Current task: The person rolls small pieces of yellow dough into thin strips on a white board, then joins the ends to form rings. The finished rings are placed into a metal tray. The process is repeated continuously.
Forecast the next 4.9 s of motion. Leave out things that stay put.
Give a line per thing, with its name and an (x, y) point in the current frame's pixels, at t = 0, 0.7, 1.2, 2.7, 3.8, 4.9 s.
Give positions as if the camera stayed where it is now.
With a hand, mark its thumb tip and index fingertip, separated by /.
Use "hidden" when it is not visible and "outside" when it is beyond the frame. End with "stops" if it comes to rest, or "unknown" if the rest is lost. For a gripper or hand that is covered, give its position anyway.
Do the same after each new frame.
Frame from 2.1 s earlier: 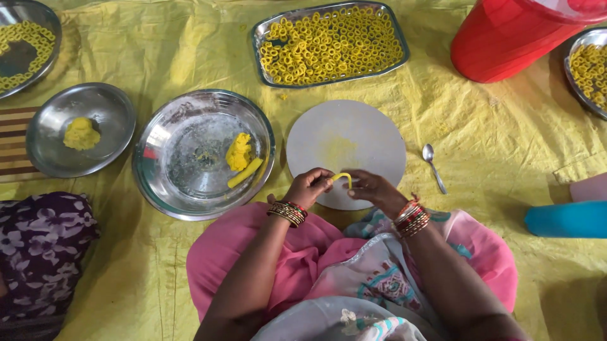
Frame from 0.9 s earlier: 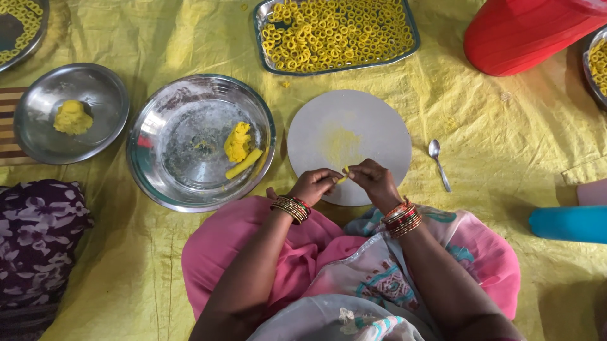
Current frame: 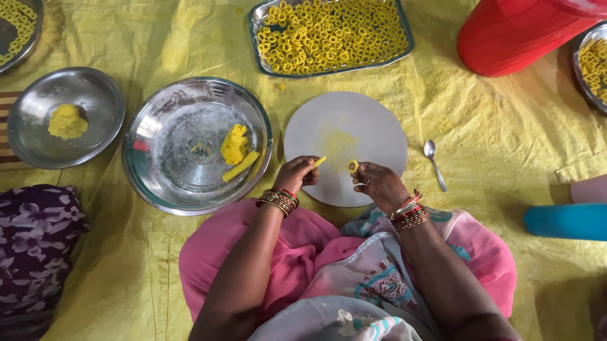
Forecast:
thin yellow dough strip: (319, 162) (310, 160) (322, 176) hidden hidden hidden
small yellow dough ring: (353, 166) (350, 170) (343, 180) (337, 180) stops
left hand: (311, 160)/(318, 162) (315, 160)/(315, 164) (339, 180)/(341, 177) (335, 174)/(337, 181) (336, 177)/(334, 185) (335, 177)/(333, 184)
right hand: (364, 167)/(356, 168) (359, 165)/(351, 170) (347, 180)/(343, 182) (341, 178)/(339, 173) (342, 182)/(338, 173) (340, 187)/(339, 178)

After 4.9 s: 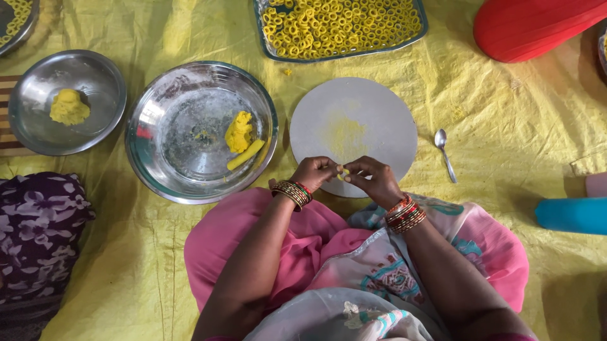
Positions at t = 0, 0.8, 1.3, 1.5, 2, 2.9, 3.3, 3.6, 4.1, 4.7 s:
left hand: (341, 168)/(338, 175) (340, 170)/(340, 172) (343, 172)/(341, 173) (340, 169)/(340, 170) (347, 160)/(336, 164) (341, 132)/(329, 127) (364, 158)/(353, 141) (349, 170)/(333, 145) (334, 143)/(325, 141) (330, 123)/(324, 123)
right hand: (345, 178)/(345, 169) (354, 168)/(347, 175) (355, 166)/(349, 175) (355, 170)/(348, 175) (355, 175)/(355, 172) (346, 128)/(340, 117) (350, 182)/(348, 167) (377, 170)/(377, 158) (374, 137)/(377, 126) (328, 138)/(337, 112)

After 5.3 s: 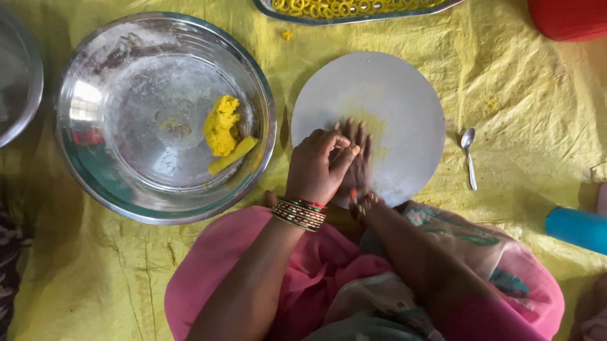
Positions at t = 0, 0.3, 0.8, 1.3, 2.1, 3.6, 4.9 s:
right hand: (334, 148)/(342, 118) (346, 122)/(371, 91) (350, 129)/(374, 98) (361, 129)/(387, 100) (340, 138)/(347, 109) (345, 124)/(359, 92) (360, 138)/(378, 107)

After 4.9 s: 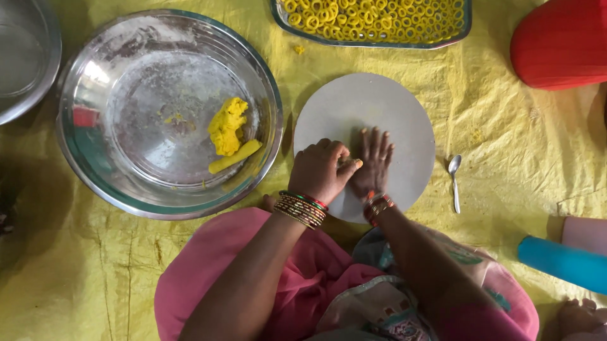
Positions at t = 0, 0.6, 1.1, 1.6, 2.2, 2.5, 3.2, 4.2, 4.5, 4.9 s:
thin yellow dough strip: hidden (357, 150) hidden hidden hidden (362, 151) hidden (375, 179) hidden hidden
right hand: (351, 151)/(371, 125) (367, 134)/(391, 113) (357, 129)/(378, 102) (342, 152)/(359, 124) (325, 141)/(333, 114) (364, 116)/(387, 90) (362, 128)/(380, 102) (328, 158)/(337, 131) (347, 109)/(368, 82) (339, 125)/(353, 96)

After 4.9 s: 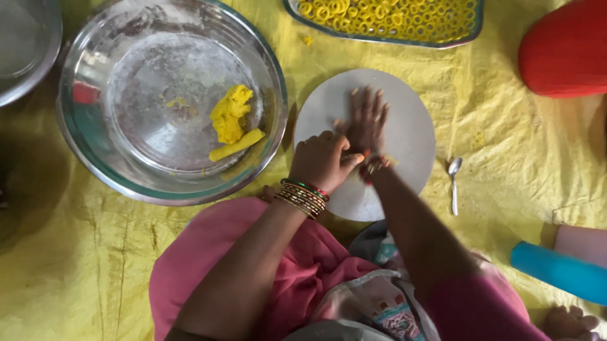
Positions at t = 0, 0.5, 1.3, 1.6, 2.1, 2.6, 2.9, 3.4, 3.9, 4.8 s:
thin yellow dough strip: hidden hidden hidden (371, 174) (366, 157) (368, 188) (374, 204) (375, 212) (369, 210) (353, 170)
left hand: (361, 157)/(344, 149) (357, 157)/(339, 148) (351, 155)/(333, 143) (353, 155)/(335, 145) (353, 161)/(337, 150) (363, 196)/(359, 186) (369, 204)/(367, 198) (368, 223)/(368, 210) (367, 216)/(364, 214) (347, 175)/(346, 180)
right hand: (341, 119)/(357, 90) (358, 138)/(383, 113) (345, 110)/(368, 84) (327, 146)/(341, 118) (379, 168)/(383, 159) (383, 199)/(377, 198) (391, 225)/(384, 224) (387, 210)/(378, 200) (378, 217)/(377, 209) (404, 210)/(401, 209)

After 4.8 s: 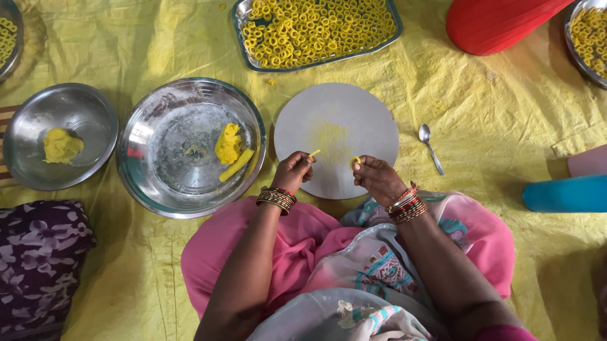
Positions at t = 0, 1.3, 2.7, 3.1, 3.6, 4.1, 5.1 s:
thin yellow dough strip: (314, 153) (315, 155) (300, 137) (299, 136) (311, 148) (332, 164) (336, 166)
small yellow dough ring: (356, 162) (356, 157) (337, 177) (336, 178) hidden hidden hidden
left hand: (310, 158)/(314, 163) (312, 160)/(315, 165) (300, 142)/(297, 142) (299, 140)/(295, 139) (312, 150)/(311, 148) (324, 171)/(323, 163) (335, 170)/(331, 168)
right hand: (356, 165)/(356, 166) (361, 162)/(359, 159) (342, 177)/(337, 168) (339, 176)/(336, 173) (323, 129)/(316, 114) (347, 166)/(346, 164) (339, 170)/(341, 163)

